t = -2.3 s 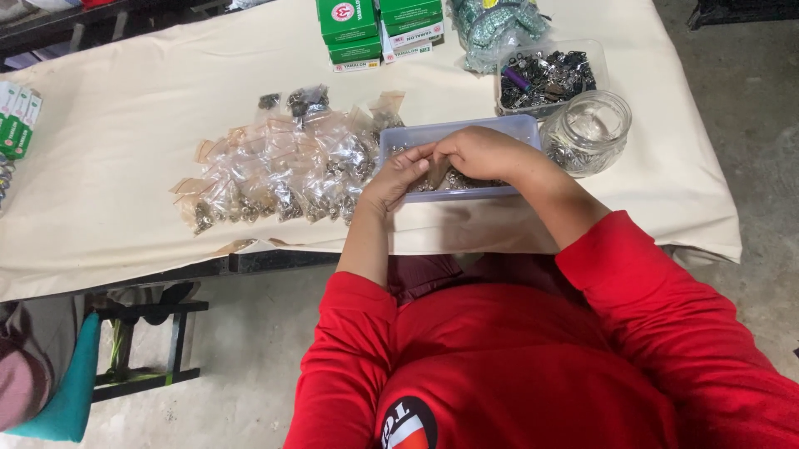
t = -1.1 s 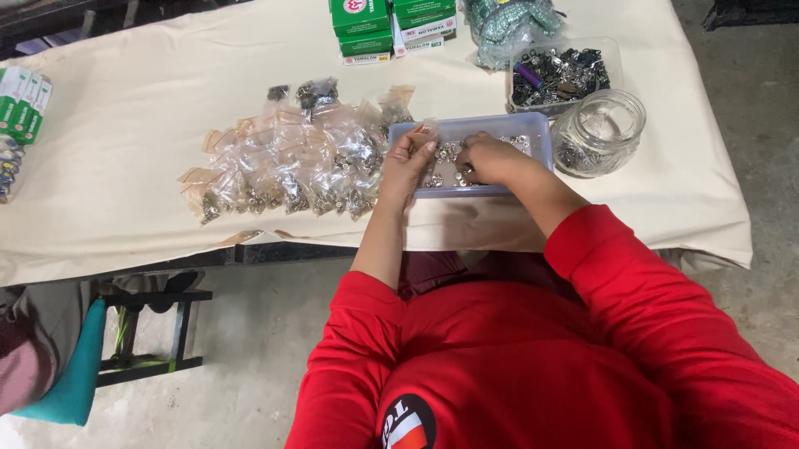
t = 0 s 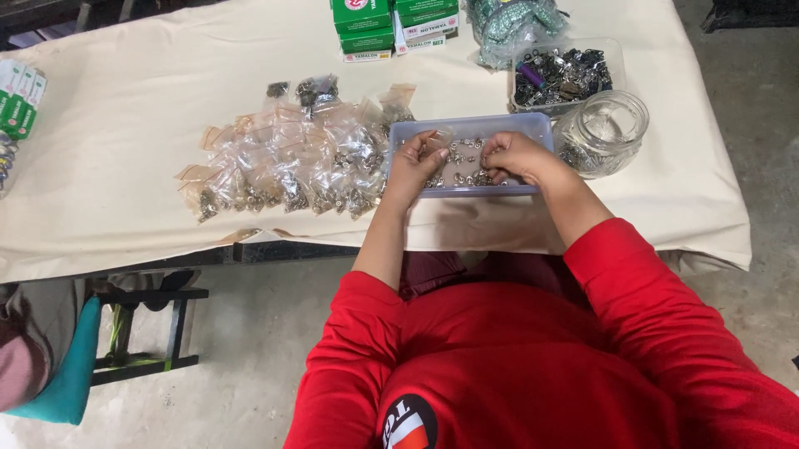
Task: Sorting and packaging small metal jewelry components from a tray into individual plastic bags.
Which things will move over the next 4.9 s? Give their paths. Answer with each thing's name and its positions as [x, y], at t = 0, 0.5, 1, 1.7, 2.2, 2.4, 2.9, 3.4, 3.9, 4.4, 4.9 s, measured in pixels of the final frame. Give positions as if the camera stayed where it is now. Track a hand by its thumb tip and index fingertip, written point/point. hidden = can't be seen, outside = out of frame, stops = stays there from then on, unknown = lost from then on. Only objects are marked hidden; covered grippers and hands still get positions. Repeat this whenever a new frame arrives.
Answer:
small clear plastic zip bag: [433, 146] [450, 157] stops
handful of small silver jewelry components: [492, 172] [498, 150] [495, 134] [487, 132] [480, 137] [478, 139] [481, 139] [491, 140] [487, 141] [492, 146] [487, 150]
left hand: [448, 153]/[439, 131] [466, 169]/[458, 146] stops
right hand: [485, 164]/[483, 155] [492, 132]/[486, 132] [494, 134]/[485, 125] [486, 140]/[474, 126] [481, 140]/[470, 129] [479, 137]/[471, 127] [478, 135]/[472, 127] [483, 130]/[476, 121] [474, 130]/[468, 125] [474, 136]/[471, 131] [470, 133]/[467, 138]

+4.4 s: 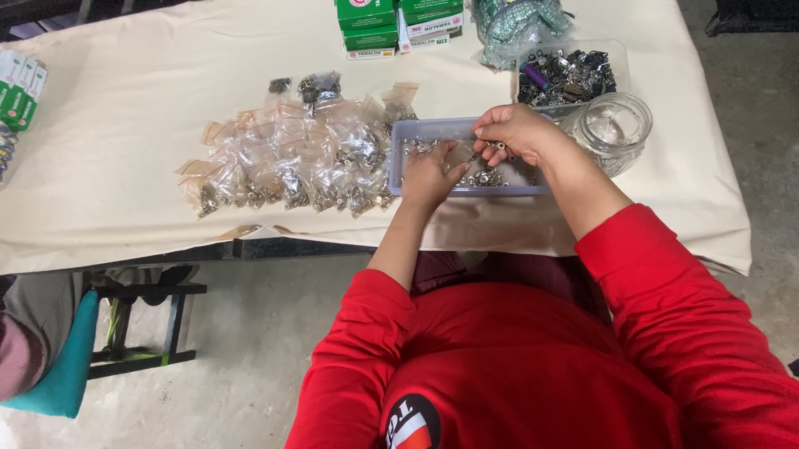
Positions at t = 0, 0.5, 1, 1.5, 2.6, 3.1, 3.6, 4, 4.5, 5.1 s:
handful of small silver jewelry components: [494, 145] [489, 149] [500, 144] [493, 146] [490, 140] [480, 142] [489, 144] [483, 138] stops

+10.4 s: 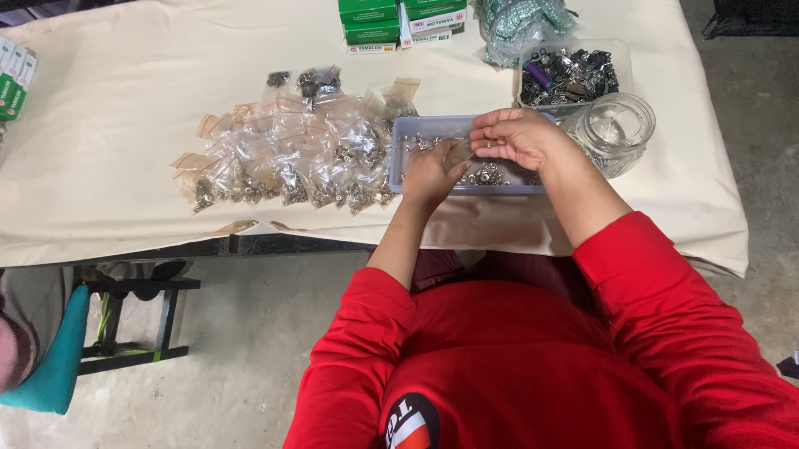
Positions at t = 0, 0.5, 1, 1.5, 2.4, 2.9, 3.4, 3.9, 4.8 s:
small clear plastic zip bag: [459, 153] [459, 153] [459, 153] [457, 155] [463, 147] [454, 142] [364, 115] [374, 121] [372, 120]
handful of small silver jewelry components: [488, 141] [481, 132] [479, 131] [470, 140] hidden hidden hidden hidden hidden
left hand: [468, 166]/[457, 144] [468, 165]/[459, 142] [468, 164]/[457, 142] [469, 164]/[457, 143] [472, 165]/[468, 146] [468, 157]/[462, 159] [370, 124]/[361, 119] [365, 137]/[359, 120] [356, 184]/[349, 176]
right hand: [485, 134]/[473, 123] [483, 136]/[470, 121] [482, 136]/[466, 120] [483, 140]/[463, 128] [470, 135]/[464, 132] [468, 130]/[464, 104] [512, 177]/[509, 159] stops

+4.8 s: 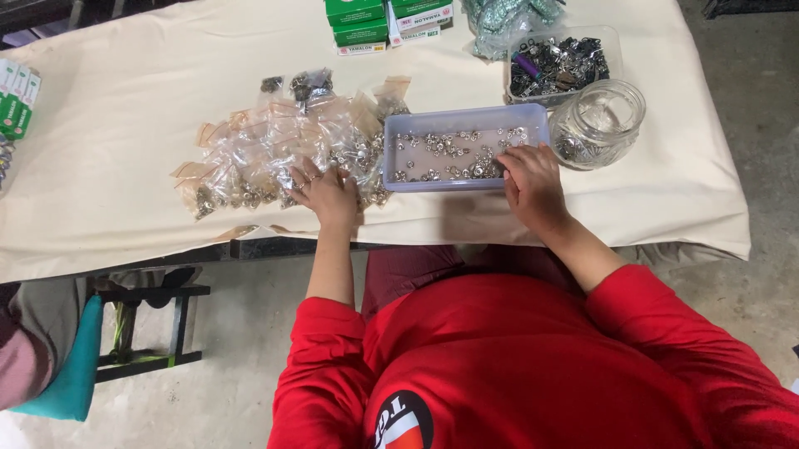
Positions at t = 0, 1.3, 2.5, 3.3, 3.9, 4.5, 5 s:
small clear plastic zip bag: hidden [447, 176] [464, 204] [455, 263] [388, 138] [427, 139] [436, 146]
left hand: [352, 185]/[345, 177] [436, 175]/[433, 150] [463, 201]/[463, 193] [468, 260]/[463, 250] [414, 140]/[402, 117] [444, 143]/[433, 123] [449, 155]/[440, 133]
right hand: [504, 173]/[498, 157] [463, 171]/[455, 180] [475, 200]/[469, 193] [475, 245]/[461, 249] [474, 159]/[466, 147] [478, 177]/[494, 166] [481, 171]/[476, 167]

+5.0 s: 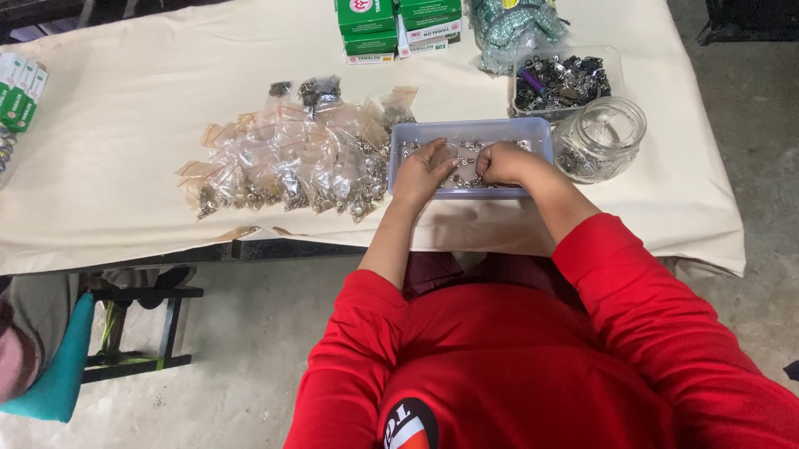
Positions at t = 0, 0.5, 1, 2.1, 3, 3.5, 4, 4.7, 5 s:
handful of small silver jewelry components: [484, 163] [491, 152] [482, 150] [470, 148] [468, 150] [476, 140] [463, 150] [470, 155] [471, 149]
right hand: [486, 182]/[481, 178] [491, 141]/[488, 134] [481, 147]/[482, 136] [468, 145]/[459, 138] [468, 147]/[459, 139] [475, 142]/[465, 130] [460, 149]/[454, 139] [460, 143]/[458, 139] [458, 138]/[456, 134]

